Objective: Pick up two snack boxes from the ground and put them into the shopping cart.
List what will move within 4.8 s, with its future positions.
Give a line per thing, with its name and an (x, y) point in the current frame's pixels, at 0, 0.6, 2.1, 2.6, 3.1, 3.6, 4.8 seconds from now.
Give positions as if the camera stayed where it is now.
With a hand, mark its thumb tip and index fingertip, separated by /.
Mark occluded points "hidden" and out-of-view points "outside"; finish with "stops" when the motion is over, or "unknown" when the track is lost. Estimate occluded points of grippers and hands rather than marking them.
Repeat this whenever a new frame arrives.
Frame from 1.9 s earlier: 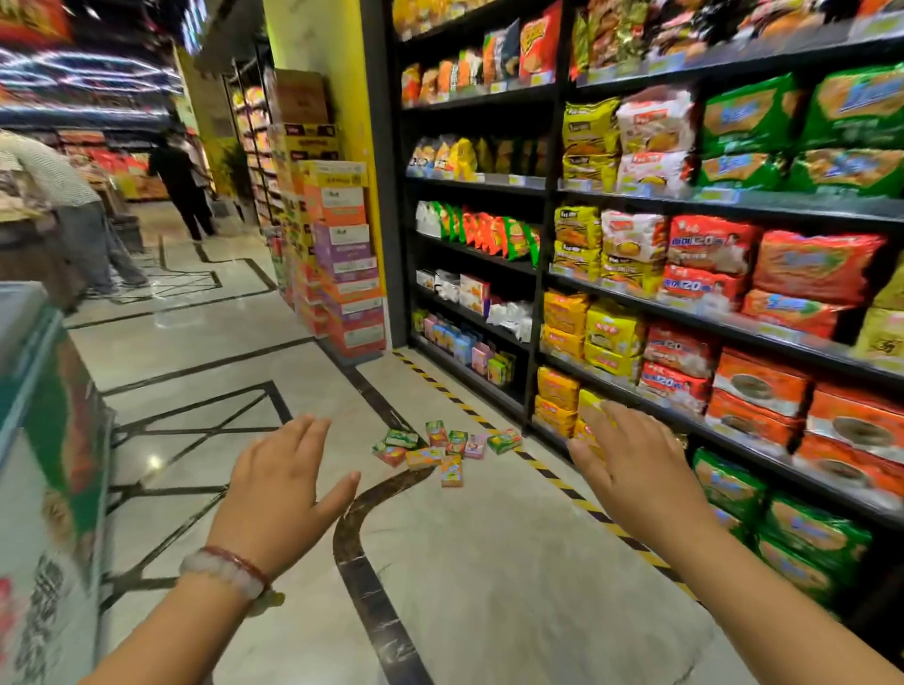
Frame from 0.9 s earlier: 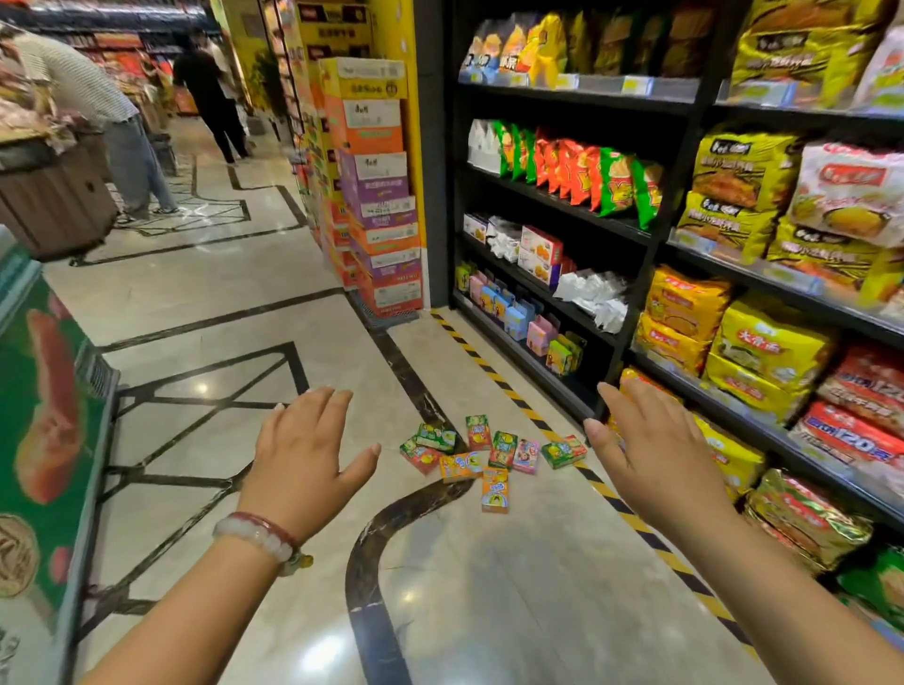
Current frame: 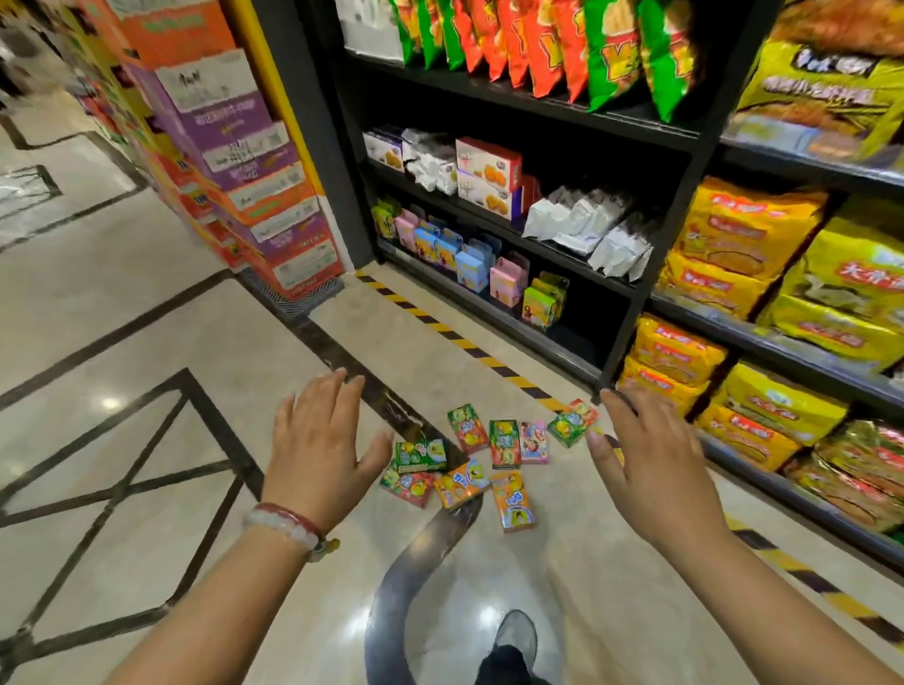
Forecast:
orange SpongeBob snack box: (460, 483) (460, 483) (461, 444) (470, 321) (545, 382) hidden hidden
orange SpongeBob snack box: (513, 500) (513, 500) (518, 462) (590, 372) (795, 610) hidden hidden
left hand: (387, 425)/(356, 381) (429, 417)/(415, 398) (467, 437)/(459, 433) (476, 316)/(479, 318) (570, 384)/(574, 380) unknown
right hand: (590, 426)/(605, 400) (520, 433)/(534, 434) (526, 465)/(526, 459) (601, 374)/(604, 365) (843, 671)/(832, 641) unknown

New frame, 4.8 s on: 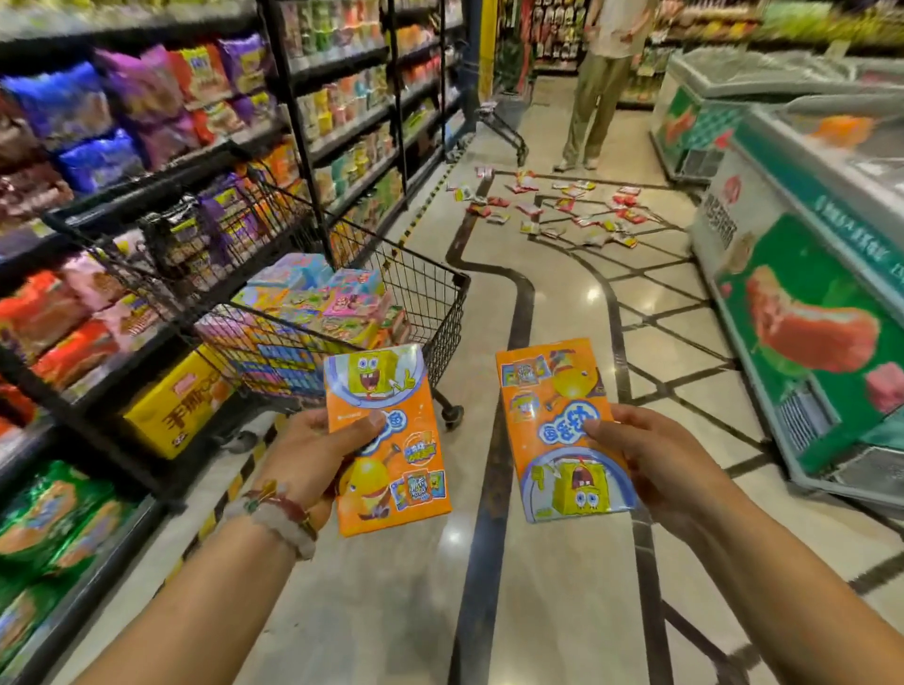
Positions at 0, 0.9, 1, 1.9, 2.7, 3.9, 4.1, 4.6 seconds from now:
orange SpongeBob snack box: (386, 438) (417, 278) (405, 271) (336, 262) (333, 284) (330, 288) (330, 288) hidden
orange SpongeBob snack box: (565, 429) (506, 242) (486, 235) (366, 248) (341, 254) hidden hidden hidden
left hand: (380, 418)/(383, 414) (411, 262)/(411, 264) (401, 257)/(399, 258) (325, 248)/(302, 245) (336, 275)/(314, 270) (275, 219)/(242, 234) (234, 219)/(185, 235) (367, 482)/outside
right hand: (584, 422)/(572, 415) (510, 229)/(503, 234) (492, 222)/(486, 229) (368, 234)/(367, 242) (337, 250)/(335, 261) (300, 204)/(284, 198) (279, 192)/(254, 182) (237, 312)/(143, 313)

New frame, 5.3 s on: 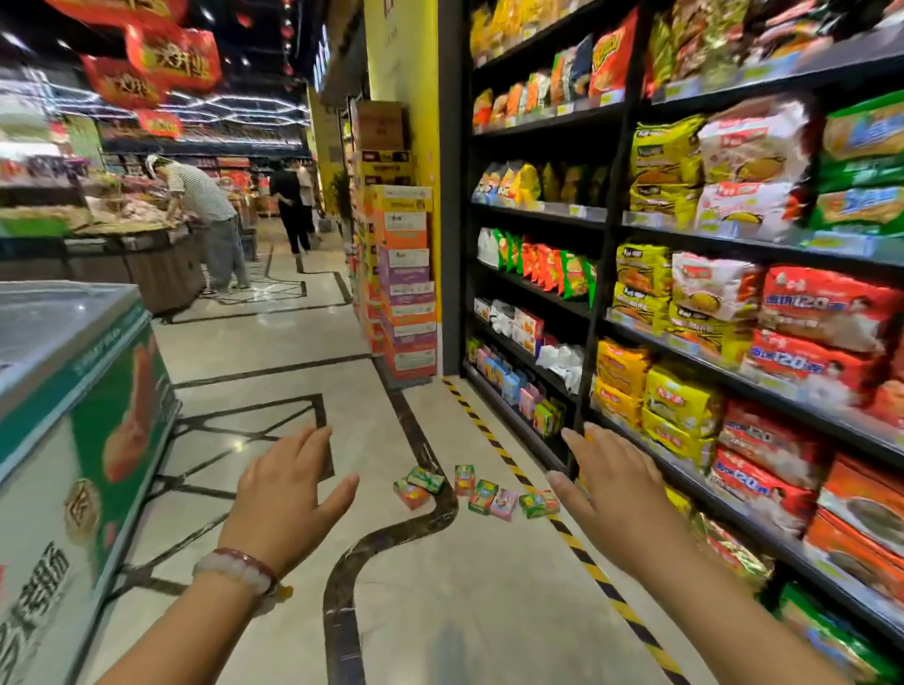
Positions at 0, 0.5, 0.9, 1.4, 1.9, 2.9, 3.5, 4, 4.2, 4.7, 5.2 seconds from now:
green SpongeBob snack box: (425, 479) (425, 479) (425, 479) (425, 479) (425, 479) (423, 477) (435, 463) (438, 461) (430, 454) (439, 353) (440, 318)
red and green snack box: (411, 493) (411, 493) (411, 493) (411, 493) (411, 493) (411, 493) (411, 495) (405, 494) (395, 471) (382, 370) (389, 320)
left hand: (362, 466)/(329, 424) (338, 387)/(315, 372) (330, 347)/(316, 335) (365, 328)/(353, 327) (378, 331)/(368, 329) (389, 463)/(383, 460) (406, 490)/(414, 477) (402, 486)/(405, 480) (397, 460)/(392, 464) (381, 363)/(383, 362) (389, 313)/(391, 315)
right hand: (550, 453)/(560, 406) (461, 365)/(469, 343) (426, 340)/(436, 328) (432, 327)/(439, 320) (431, 326)/(437, 322) (426, 472)/(429, 461) (427, 455)/(432, 461) (432, 451)/(435, 460) (428, 440)/(430, 449) (435, 337)/(438, 351) (432, 304)/(441, 318)

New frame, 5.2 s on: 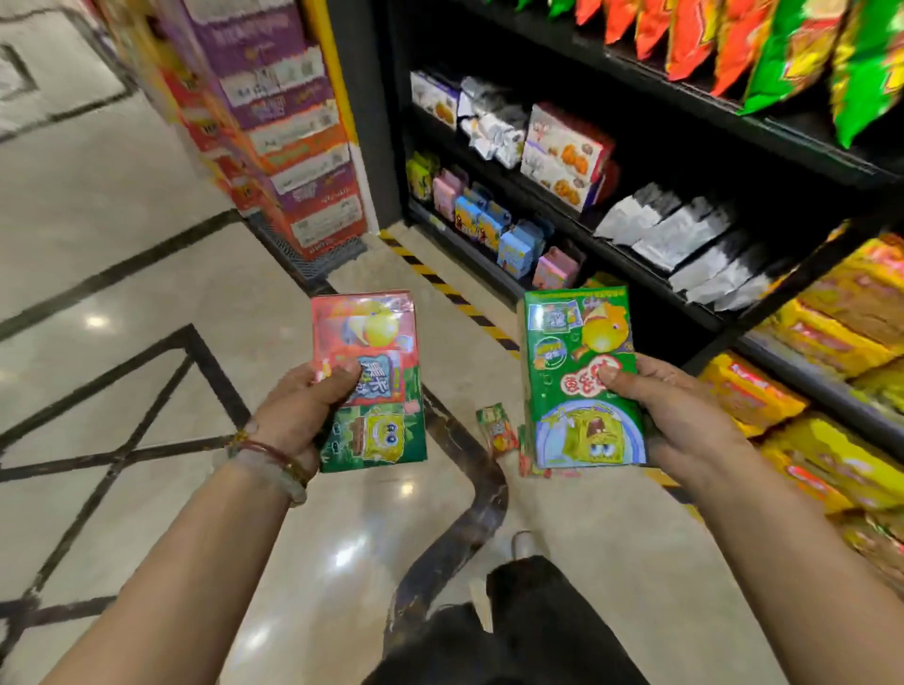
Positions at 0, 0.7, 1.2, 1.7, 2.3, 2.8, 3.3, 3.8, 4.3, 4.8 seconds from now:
green SpongeBob snack box: (583, 377) outside hidden hidden hidden hidden hidden hidden hidden hidden
red and green snack box: (369, 381) outside hidden hidden hidden hidden hidden hidden hidden hidden
left hand: (361, 362)/(371, 363) outside/(870, 682) unknown
right hand: (601, 387)/(582, 366) outside unknown

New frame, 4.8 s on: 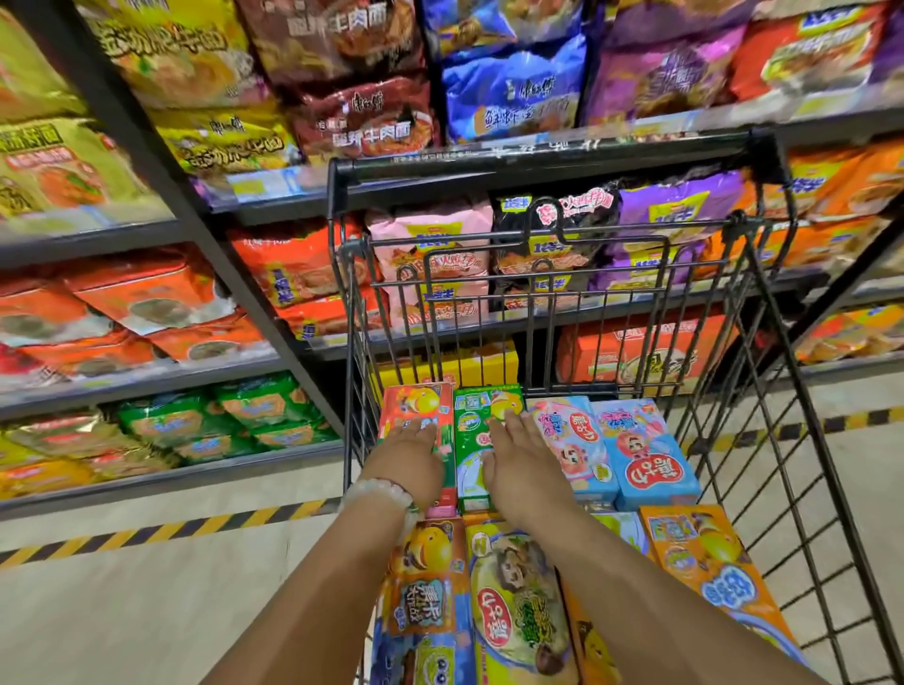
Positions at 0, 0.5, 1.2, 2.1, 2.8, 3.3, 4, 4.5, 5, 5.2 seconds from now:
left hand: (434, 445)/(427, 410) (270, 389)/(229, 291) unknown
right hand: (487, 442)/(491, 400) (469, 366)/(480, 266) unknown

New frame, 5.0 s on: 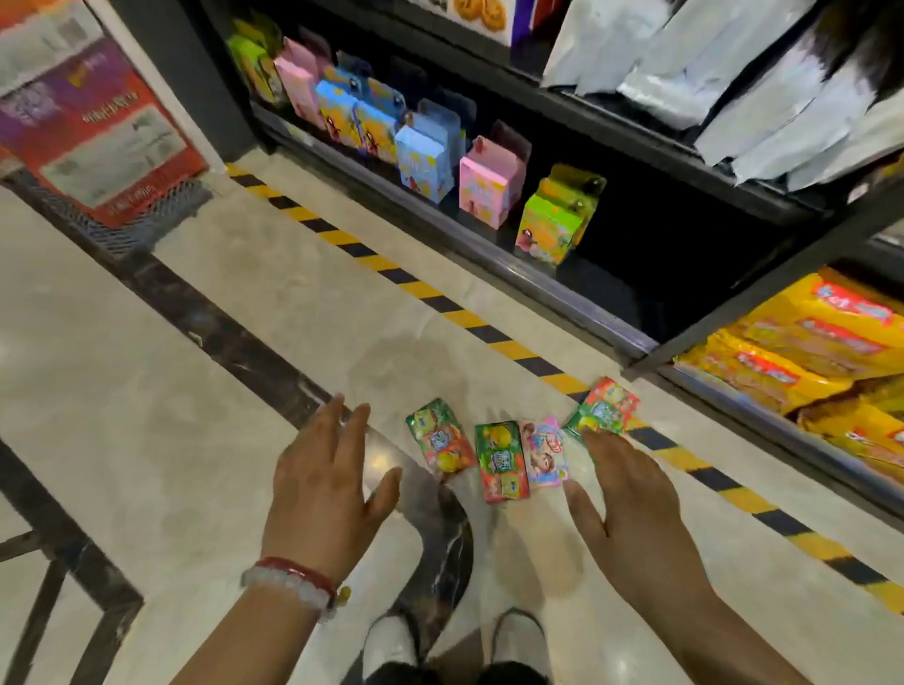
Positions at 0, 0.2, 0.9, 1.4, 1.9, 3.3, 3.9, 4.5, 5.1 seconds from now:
red and green snack box: (441, 438) (441, 438) (442, 442) (433, 446) (467, 489) hidden hidden hidden hidden
green and red snack box: (501, 460) (501, 460) (490, 463) (503, 457) (721, 504) hidden hidden hidden hidden
left hand: (400, 469)/(367, 418) (419, 458)/(395, 437) (449, 442)/(422, 434) (433, 457)/(408, 433) (485, 501)/(404, 427) unknown
right hand: (558, 478)/(572, 446) (510, 475)/(527, 446) (481, 482)/(508, 459) (506, 463)/(519, 439) (763, 514)/(795, 438) unknown

